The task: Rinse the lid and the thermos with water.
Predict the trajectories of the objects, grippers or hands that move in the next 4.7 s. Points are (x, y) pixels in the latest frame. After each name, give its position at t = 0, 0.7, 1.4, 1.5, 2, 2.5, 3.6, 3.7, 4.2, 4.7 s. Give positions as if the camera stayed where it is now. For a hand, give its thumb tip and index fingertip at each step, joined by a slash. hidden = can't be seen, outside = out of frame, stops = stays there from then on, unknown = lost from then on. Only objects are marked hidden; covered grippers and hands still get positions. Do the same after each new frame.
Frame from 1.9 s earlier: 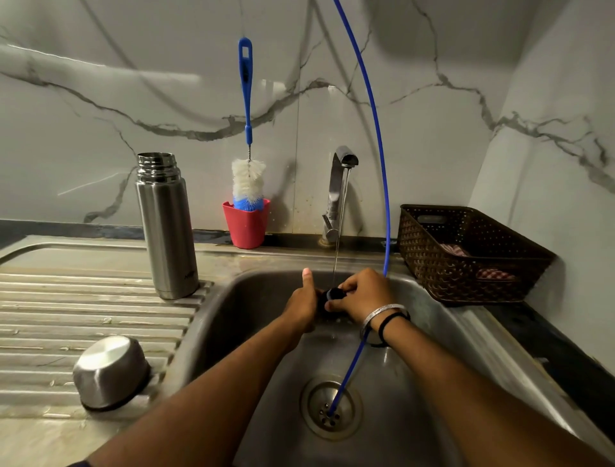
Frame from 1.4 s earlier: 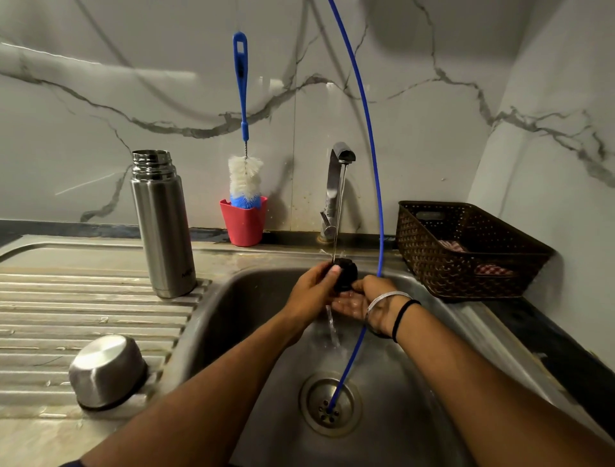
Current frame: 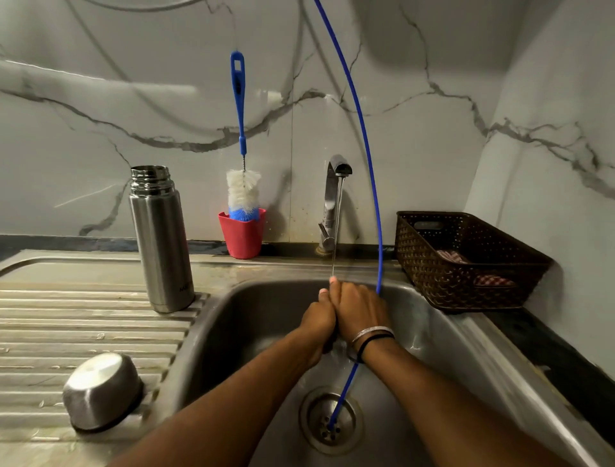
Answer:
black thermos stopper lid: (332, 337) (341, 284) (304, 314) (312, 294) (319, 282) (282, 284) (134, 338) stops
stainless steel thermos: (161, 242) (161, 242) (161, 242) (161, 242) (161, 242) (161, 242) (161, 242) (161, 242) (222, 244) (333, 298)
left hand: (323, 288)/(345, 313) (322, 274)/(353, 299) (313, 326)/(308, 302) (318, 310)/(315, 282) (320, 297)/(316, 269) (298, 302)/(284, 275) (166, 311)/(140, 294) (158, 249)/(133, 251) (253, 226)/(225, 195) (366, 242)/(346, 236)
right hand: (336, 275)/(336, 304) (337, 272)/(340, 276) (304, 332)/(302, 319) (315, 317)/(309, 300) (320, 301)/(316, 286) (307, 348)/(312, 327) (306, 353)/(304, 338) (306, 352)/(306, 339) (301, 283)/(302, 283) (320, 303)/(331, 269)

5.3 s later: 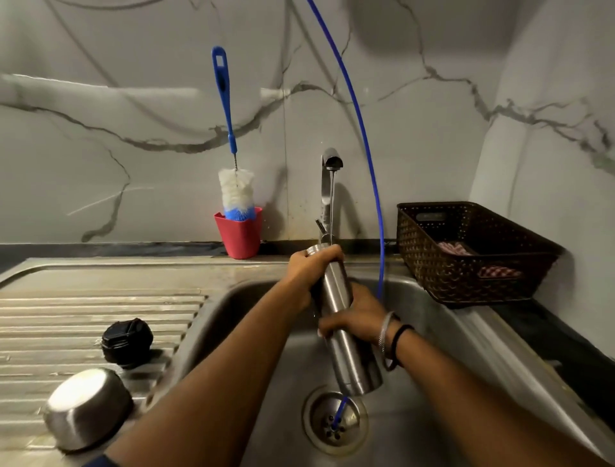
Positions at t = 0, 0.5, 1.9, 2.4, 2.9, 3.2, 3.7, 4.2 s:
stainless steel thermos: (341, 318) (352, 324) (300, 266) (331, 265) (338, 289) (330, 289) (308, 256) (319, 261)
left hand: (345, 257)/(335, 259) (349, 243)/(350, 251) (263, 212)/(273, 224) (316, 238)/(325, 240) (319, 240)/(337, 264) (353, 257)/(325, 257) (316, 227)/(287, 227) (323, 221)/(314, 236)
right hand: (317, 333)/(325, 297) (340, 325)/(315, 308) (355, 284)/(323, 307) (351, 302)/(335, 306) (350, 273)/(322, 298) (349, 263)/(323, 295) (349, 275)/(327, 295) (345, 280)/(312, 307)

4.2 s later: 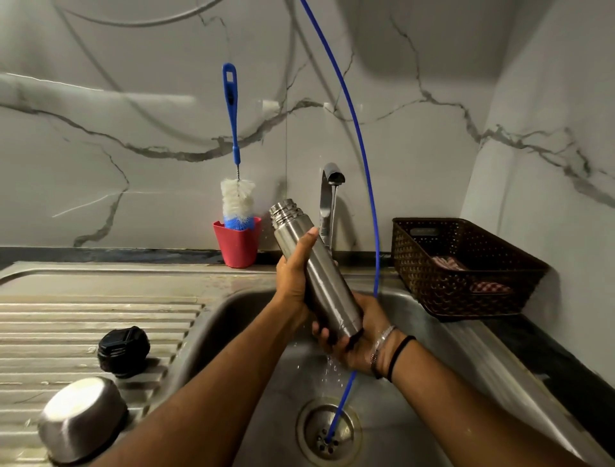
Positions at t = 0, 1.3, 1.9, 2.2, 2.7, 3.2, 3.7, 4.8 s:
stainless steel thermos: (318, 272) (327, 297) (323, 301) (324, 302) (321, 301) (318, 323) (327, 331) (333, 299)
left hand: (325, 234)/(313, 247) (305, 257)/(331, 267) (299, 255)/(313, 268) (298, 253)/(310, 268) (294, 259)/(304, 268) (311, 281)/(319, 286) (284, 307)/(283, 308) (333, 302)/(307, 248)
right hand: (343, 291)/(310, 318) (351, 273)/(326, 284) (346, 279)/(328, 284) (346, 280)/(329, 284) (342, 280)/(328, 281) (308, 286)/(331, 272) (305, 307)/(327, 283) (362, 298)/(338, 320)

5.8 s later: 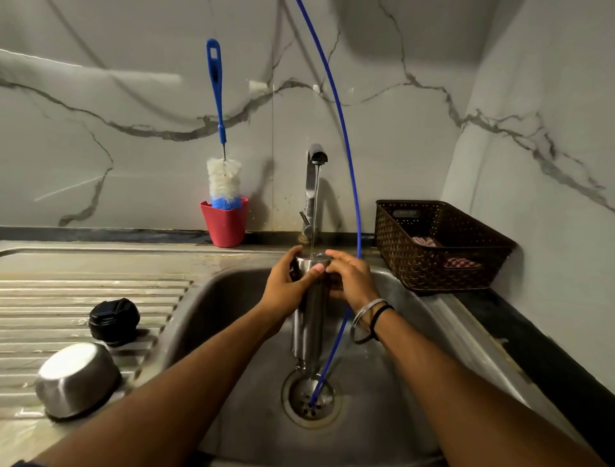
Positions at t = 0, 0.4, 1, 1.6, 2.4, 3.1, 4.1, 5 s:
stainless steel thermos: (309, 313) (312, 288) (309, 299) (309, 307) (282, 273) (290, 264) (292, 257) (307, 248)
left hand: (321, 268)/(308, 249) (306, 241)/(295, 227) (323, 291)/(314, 281) (326, 308)/(311, 286) (301, 265)/(278, 253) (303, 295)/(287, 258) (306, 287)/(286, 256) (307, 278)/(289, 242)
right hand: (326, 266)/(322, 252) (296, 299)/(310, 273) (342, 259)/(333, 250) (300, 222)/(313, 226) (294, 313)/(301, 267) (283, 306)/(298, 266) (285, 291)/(303, 252) (296, 279)/(317, 237)

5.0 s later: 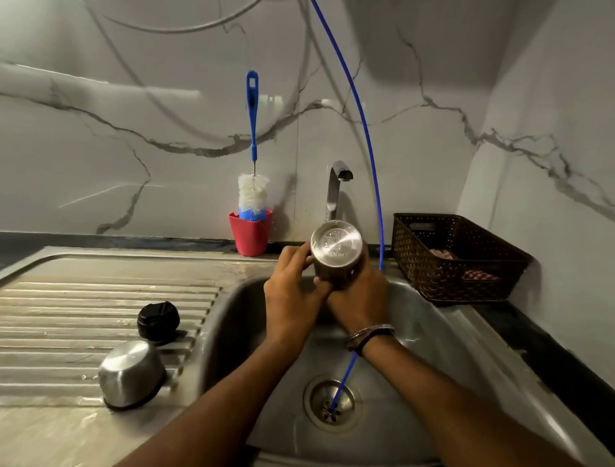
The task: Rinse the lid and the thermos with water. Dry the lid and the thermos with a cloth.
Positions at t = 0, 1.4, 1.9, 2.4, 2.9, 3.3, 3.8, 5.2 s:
stainless steel thermos: (336, 258) (194, 234) (193, 232) stops
steel cup lid: (132, 374) (132, 374) (132, 374) (132, 374) (132, 374) (132, 374) (257, 294) (328, 317)
left hand: (333, 286)/(316, 253) (215, 211)/(165, 169) (211, 213)/(167, 172) (214, 226)/(180, 200) (202, 217)/(146, 189) (170, 298)/(156, 292) (278, 321)/(263, 266) (329, 301)/(331, 314)
right hand: (321, 287)/(341, 248) (309, 316)/(318, 332) (311, 327)/(315, 333) (314, 334)/(315, 332) (315, 336)/(314, 333) (313, 331)/(310, 327) (312, 328)/(310, 324) (424, 208)/(416, 206)

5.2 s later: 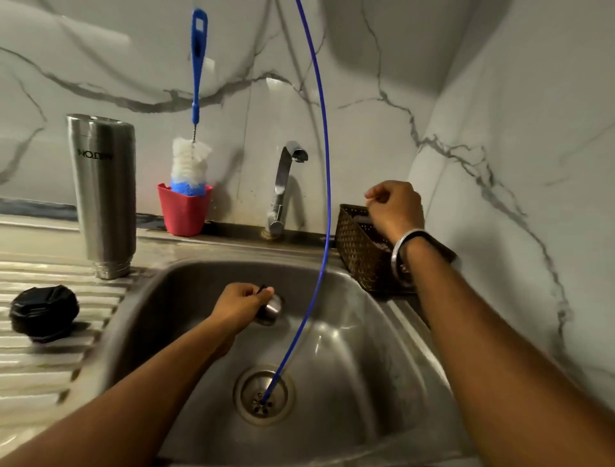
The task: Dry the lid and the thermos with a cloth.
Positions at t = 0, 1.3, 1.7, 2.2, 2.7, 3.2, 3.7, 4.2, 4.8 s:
steel cup lid: (268, 306) (285, 316) (282, 302) (257, 274) (279, 298) (228, 277) (251, 270) (275, 262) hidden
red and white checkered cloth: (370, 226) (393, 234) (396, 212) (354, 186) (297, 269) (234, 255) (265, 289) (287, 292) (277, 292)
left hand: (270, 289)/(272, 302) (288, 298)/(290, 309) (281, 281)/(285, 298) (249, 256)/(258, 261) (266, 273)/(273, 296) (216, 264)/(230, 255) (230, 220)/(282, 252) (254, 239)/(303, 270) (232, 229)/(293, 282)
right hand: (373, 200)/(365, 198) (378, 242)/(386, 238) (390, 177)/(406, 198) (350, 154)/(357, 154) (292, 248)/(294, 237) (251, 284)/(239, 252) (262, 254)/(265, 242) (316, 243)/(284, 269) (288, 243)/(270, 265)

